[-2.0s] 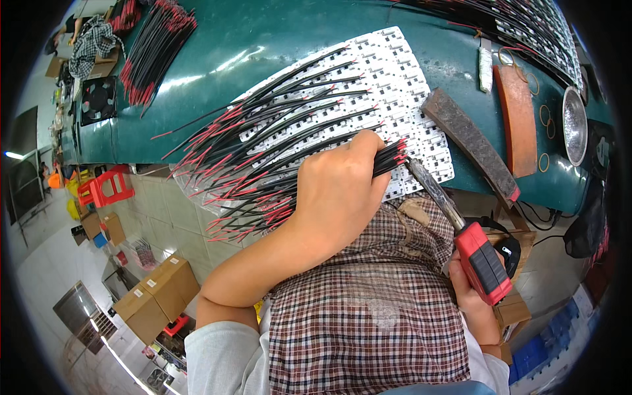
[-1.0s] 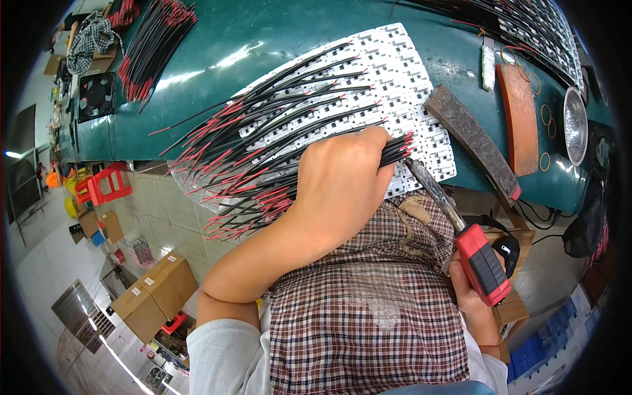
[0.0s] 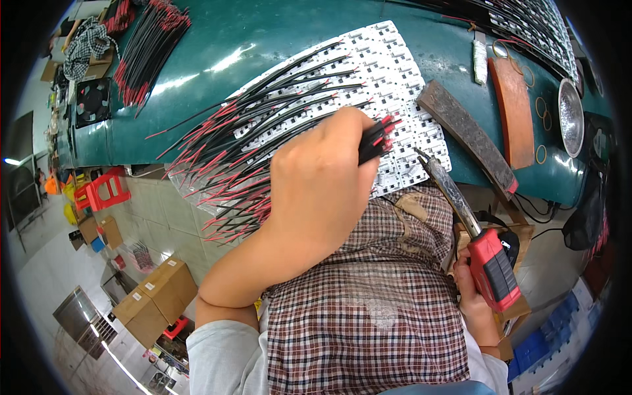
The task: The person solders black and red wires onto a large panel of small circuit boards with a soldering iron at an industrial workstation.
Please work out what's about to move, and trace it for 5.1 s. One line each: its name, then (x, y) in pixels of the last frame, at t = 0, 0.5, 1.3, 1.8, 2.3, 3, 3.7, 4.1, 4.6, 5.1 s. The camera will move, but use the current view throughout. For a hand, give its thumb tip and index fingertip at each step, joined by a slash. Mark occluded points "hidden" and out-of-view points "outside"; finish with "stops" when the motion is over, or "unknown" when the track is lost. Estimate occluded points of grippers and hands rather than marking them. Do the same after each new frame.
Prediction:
red and black soldering gun: (483, 243) (471, 247) (469, 245) (465, 247) (477, 246) (476, 255) (461, 254) (464, 257) (465, 259) (529, 196)
small bunch of black and red wires: (372, 141) (390, 175) (389, 170) (390, 166) (388, 161) (383, 181) (388, 185) stops
left hand: (377, 138)/(364, 135) (383, 176)/(383, 165) (383, 172)/(375, 167) (384, 170)/(376, 164) (389, 171)/(378, 162) (386, 178)/(377, 174) (388, 184)/(372, 185) (385, 184)/(373, 183) stops
right hand: (450, 271)/(459, 257) (448, 275)/(457, 259) (448, 270)/(456, 257) (446, 271)/(454, 261) (448, 275)/(456, 263) (449, 280)/(459, 267) (442, 280)/(451, 268) (443, 282)/(452, 269) (446, 282)/(454, 269) (494, 206)/(519, 197)

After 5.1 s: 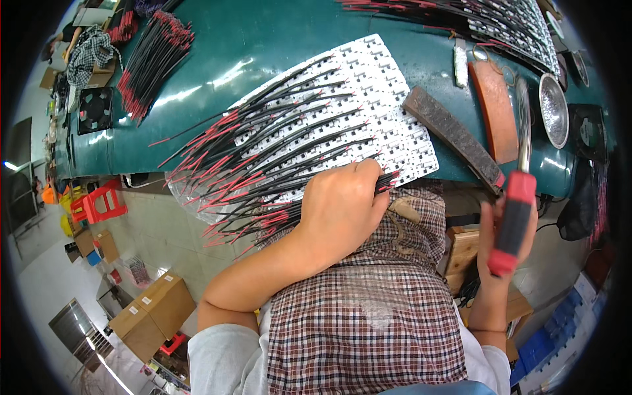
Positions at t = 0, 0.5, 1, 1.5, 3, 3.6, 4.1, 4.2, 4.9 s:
red and black soldering gun: (520, 190) (465, 121) (534, 112) hidden (455, 104) (453, 102) (463, 103) (461, 104) (473, 104)
small bunch of black and red wires: (384, 182) (368, 190) (365, 176) (181, 123) (350, 48) (355, 49) (356, 46) (350, 43) (356, 42)
left hand: (383, 186)/(372, 182) (368, 196)/(358, 188) (353, 190)/(351, 173) (177, 108)/(209, 85) (349, 61)/(335, 60) (350, 59)/(335, 59) (349, 58)/(336, 57) stops
right hand: (487, 203)/(510, 191) (461, 151)/(478, 130) (503, 164)/(521, 136) unknown

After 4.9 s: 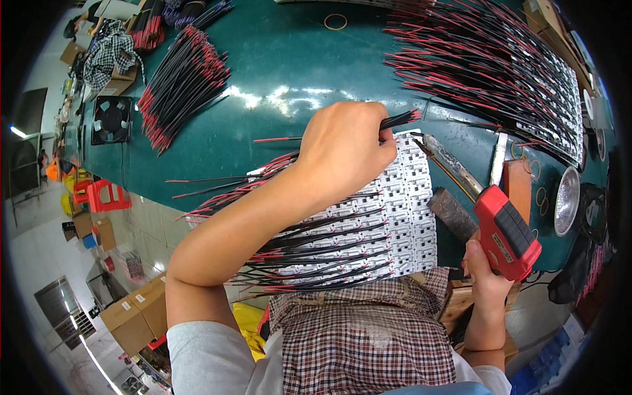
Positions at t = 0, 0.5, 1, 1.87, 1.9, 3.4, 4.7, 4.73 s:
red and black soldering gun: (490, 200) (500, 202) (503, 204) (477, 214) (476, 214) (476, 219) (487, 233) (485, 234)
small bunch of black and red wires: (395, 120) (383, 106) (366, 96) (392, 149) (392, 149) (397, 141) (391, 172) (391, 170)
left hand: (382, 137)/(371, 132) (384, 117)/(371, 116) (376, 102)/(363, 105) (391, 156)/(373, 154) (391, 156)/(372, 155) (391, 156)/(377, 146) (393, 175)/(380, 169) (392, 176)/(378, 169)
right hand: (467, 242)/(477, 227) (475, 241)/(486, 222) (477, 244)/(487, 225) (455, 262)/(462, 242) (454, 260)/(461, 242) (455, 260)/(463, 246) (464, 271)/(473, 256) (462, 271)/(471, 256)

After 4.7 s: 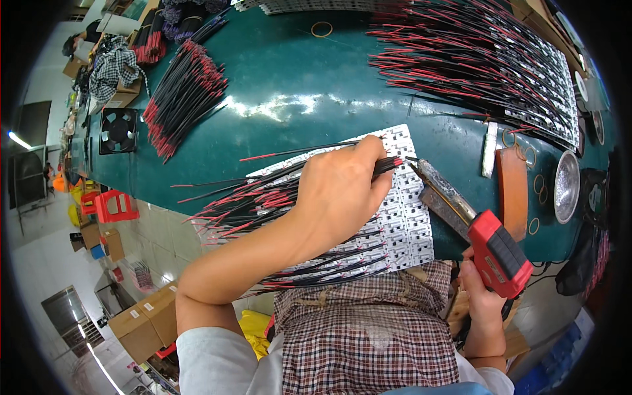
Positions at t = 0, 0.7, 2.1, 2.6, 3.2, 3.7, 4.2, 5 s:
red and black soldering gun: (484, 224) (469, 223) (483, 229) (489, 230) (490, 236) (473, 241) (465, 238) (468, 242)
small bunch of black and red wires: (383, 165) (389, 164) (387, 155) (362, 113) (383, 160) (392, 180) (394, 179) (396, 174)
left hand: (385, 171)/(371, 165) (384, 169)/(370, 165) (388, 165)/(375, 157) (369, 121)/(362, 114) (389, 167)/(380, 161) (388, 186)/(379, 177) (385, 187)/(377, 175) (390, 183)/(377, 179)
right hand: (463, 263)/(471, 247) (449, 264)/(456, 244) (456, 270)/(465, 255) (466, 267)/(474, 255) (466, 271)/(474, 260) (452, 277)/(459, 263) (447, 276)/(454, 263) (448, 279)/(455, 266)

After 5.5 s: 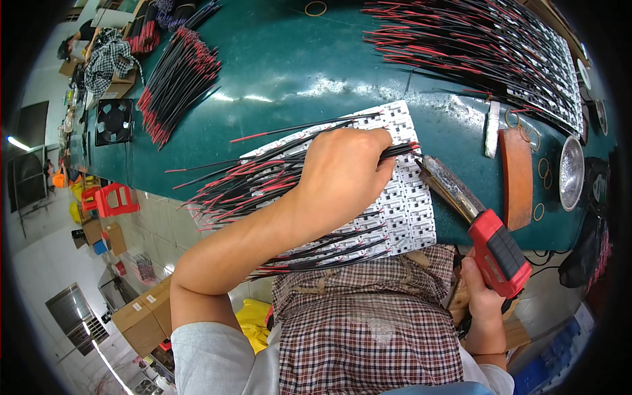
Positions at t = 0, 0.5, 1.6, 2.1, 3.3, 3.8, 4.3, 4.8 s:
red and black soldering gun: (485, 224) (491, 226) (468, 240) (474, 242) (488, 242) (479, 253) (468, 252) (471, 254)
small bunch of black and red wires: (396, 150) (390, 134) (391, 169) (393, 165) (385, 157) (393, 190) (394, 188) (397, 184)
left hand: (390, 161)/(374, 156) (385, 143)/(376, 136) (387, 177)/(377, 174) (385, 175)/(379, 169) (385, 163)/(378, 157) (393, 196)/(386, 183) (390, 196)/(382, 183) (390, 192)/(382, 183)
right hand: (458, 264)/(467, 250) (468, 261)/(475, 252) (449, 276)/(455, 259) (452, 276)/(460, 260) (463, 274)/(467, 266) (452, 288)/(459, 273) stops

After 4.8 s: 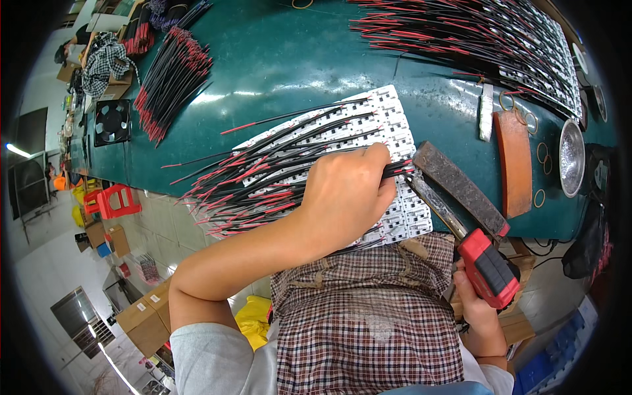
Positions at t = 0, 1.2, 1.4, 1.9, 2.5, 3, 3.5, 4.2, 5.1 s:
red and black soldering gun: (473, 243) (489, 241) (488, 244) (471, 251) (468, 250) (471, 253) (480, 254) (485, 255) (466, 262)
small bunch of black and red wires: (393, 170) (383, 157) (365, 137) (384, 188) (391, 191) (390, 182) (393, 183) (377, 170) (394, 198)
left hand: (386, 179)/(378, 170) (384, 164)/(376, 161) (366, 148)/(365, 135) (388, 193)/(378, 190) (388, 191)/(379, 193) (389, 192)/(382, 183) (388, 191)/(381, 183) (381, 178)/(373, 173) (394, 204)/(383, 202)
right hand: (452, 278)/(459, 261) (459, 276)/(466, 264) (459, 278)/(466, 266) (450, 285)/(456, 270) (447, 285)/(454, 267) (449, 286)/(455, 273) (453, 286)/(460, 274) (456, 286)/(462, 277) (445, 293)/(451, 281)

